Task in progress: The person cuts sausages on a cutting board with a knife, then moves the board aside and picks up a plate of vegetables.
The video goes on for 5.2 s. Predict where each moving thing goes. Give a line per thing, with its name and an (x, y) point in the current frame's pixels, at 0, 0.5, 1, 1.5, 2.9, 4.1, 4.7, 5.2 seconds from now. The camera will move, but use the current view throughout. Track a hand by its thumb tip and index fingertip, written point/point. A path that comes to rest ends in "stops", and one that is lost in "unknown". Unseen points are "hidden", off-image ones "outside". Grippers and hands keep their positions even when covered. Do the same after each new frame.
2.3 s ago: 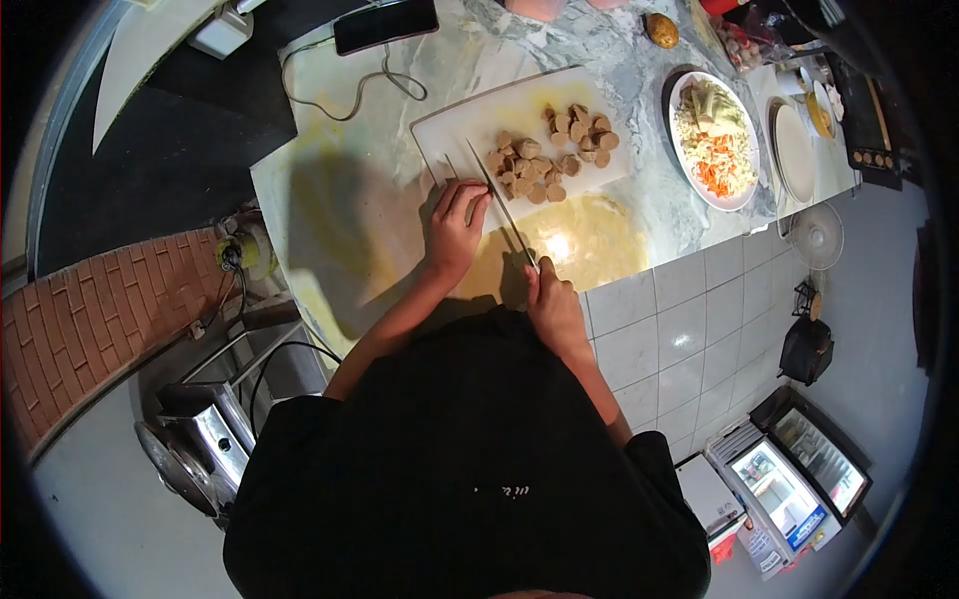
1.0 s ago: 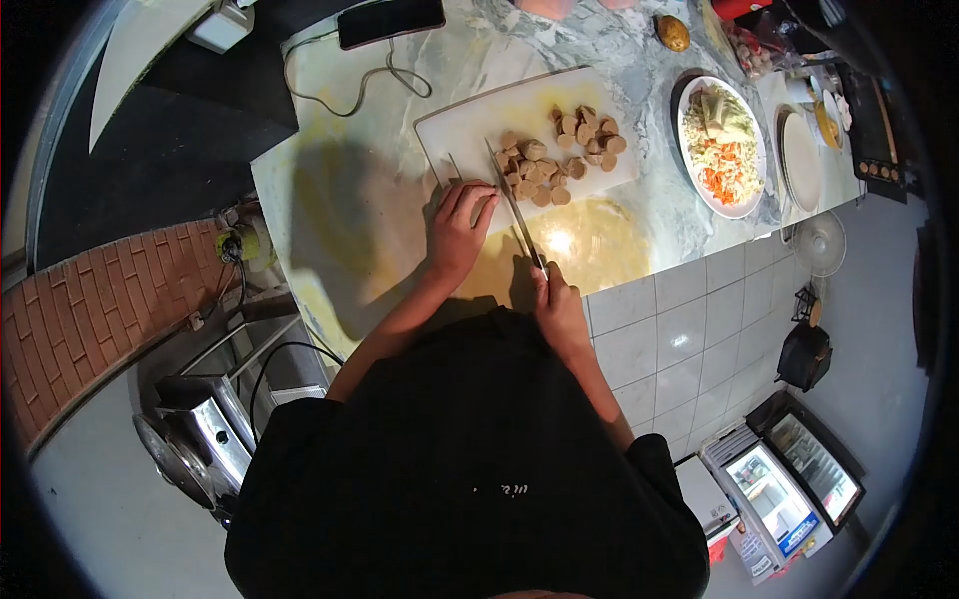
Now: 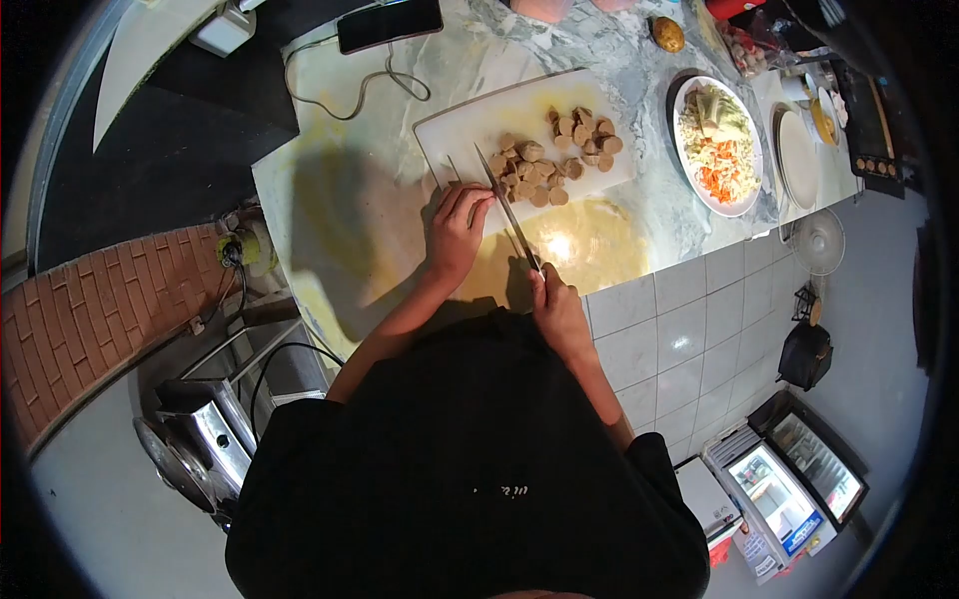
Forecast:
kitchen knife: (514, 222) (510, 222) (509, 223) (512, 212) (525, 229) (599, 176) (555, 171) (601, 143)
round brown sausage chunk: (530, 151) (530, 151) (530, 151) (530, 151) (523, 112) (492, 203) stops
pile of sausage slices: (533, 178) (533, 178) (533, 178) (533, 178) (533, 178) (544, 154) (535, 145) (539, 146)
left hand: (489, 200)/(487, 195) (486, 201)/(487, 199) (485, 200)/(485, 199) (491, 200)/(487, 194) (526, 126)/(522, 101) (500, 211)/(494, 191) (487, 212)/(479, 189) (495, 214)/(485, 189)
right hand: (533, 273)/(541, 278) (529, 273)/(539, 276) (527, 273)/(534, 273) (532, 256)/(549, 259) (548, 269)/(564, 267) (575, 227)/(591, 228) (563, 215)/(576, 197) (585, 177)/(599, 162)

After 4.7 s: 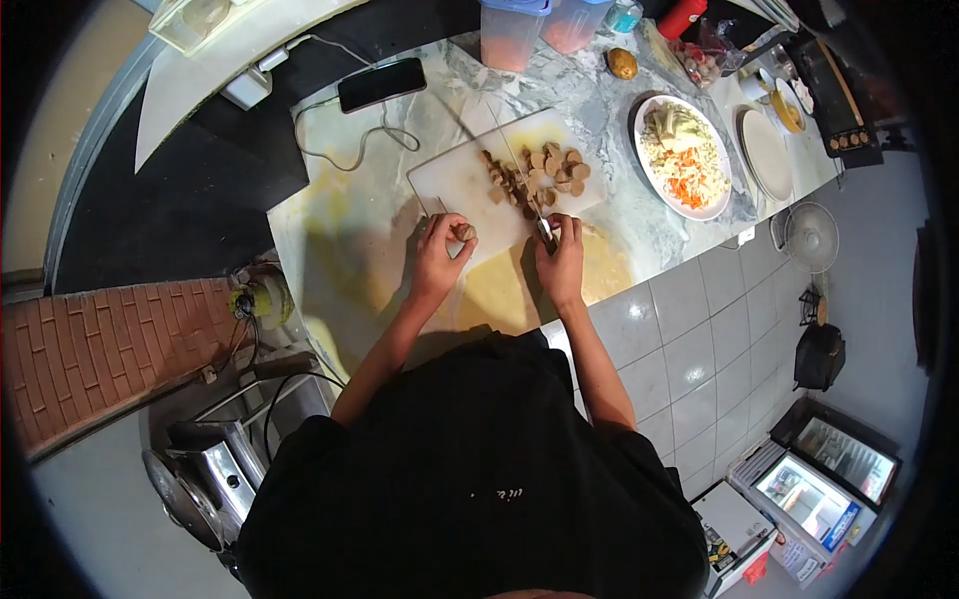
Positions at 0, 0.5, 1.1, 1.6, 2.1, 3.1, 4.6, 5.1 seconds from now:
kitchen knife: (530, 199) (563, 166) (504, 242) (499, 246) (496, 247) (491, 246) (540, 260) (516, 269)
round brown sausage chunk: (465, 232) (471, 230) (481, 232) (481, 238) (479, 236) (478, 232) (497, 238) (471, 230)
left hand: (474, 240)/(464, 220) (480, 241)/(469, 220) (486, 241)/(480, 220) (485, 247)/(477, 231) (480, 245)/(474, 231) (475, 241)/(470, 230) (507, 249)/(495, 230) (477, 238)/(471, 218)
right hand: (542, 238)/(551, 219) (554, 199)/(564, 184) (520, 294)/(532, 296) (513, 298)/(526, 299) (513, 299)/(526, 300) (507, 290)/(518, 283) (551, 307)/(558, 315) (537, 317)/(545, 320)

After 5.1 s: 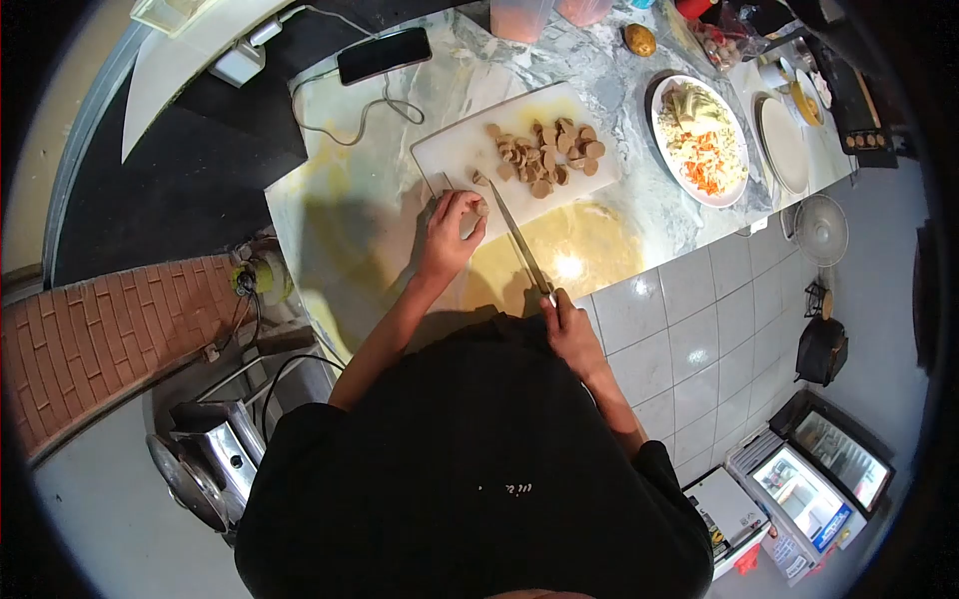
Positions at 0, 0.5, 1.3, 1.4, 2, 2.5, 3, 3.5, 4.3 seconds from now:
kitchen knife: (524, 250) (525, 245) (514, 236) stops
right hand: (545, 301)/(553, 303) (542, 294)/(549, 298) (530, 288)/(541, 293) (531, 289)/(542, 292) (531, 291)/(545, 293) (531, 291)/(545, 293) (530, 292)/(542, 293) (525, 292)/(537, 292) (520, 288)/(534, 287)

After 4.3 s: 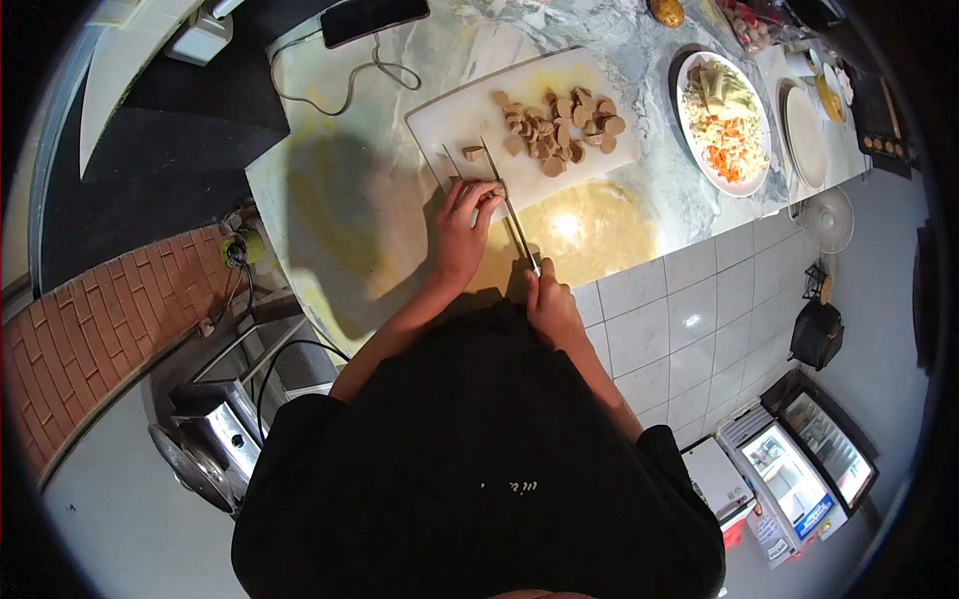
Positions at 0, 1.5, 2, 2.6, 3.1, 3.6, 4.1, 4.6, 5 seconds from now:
kitchen knife: (514, 219) (521, 214) (518, 214) (525, 215) (531, 213) (533, 210) (528, 210) stops
right hand: (526, 273)/(540, 272) (541, 272)/(553, 272) stops

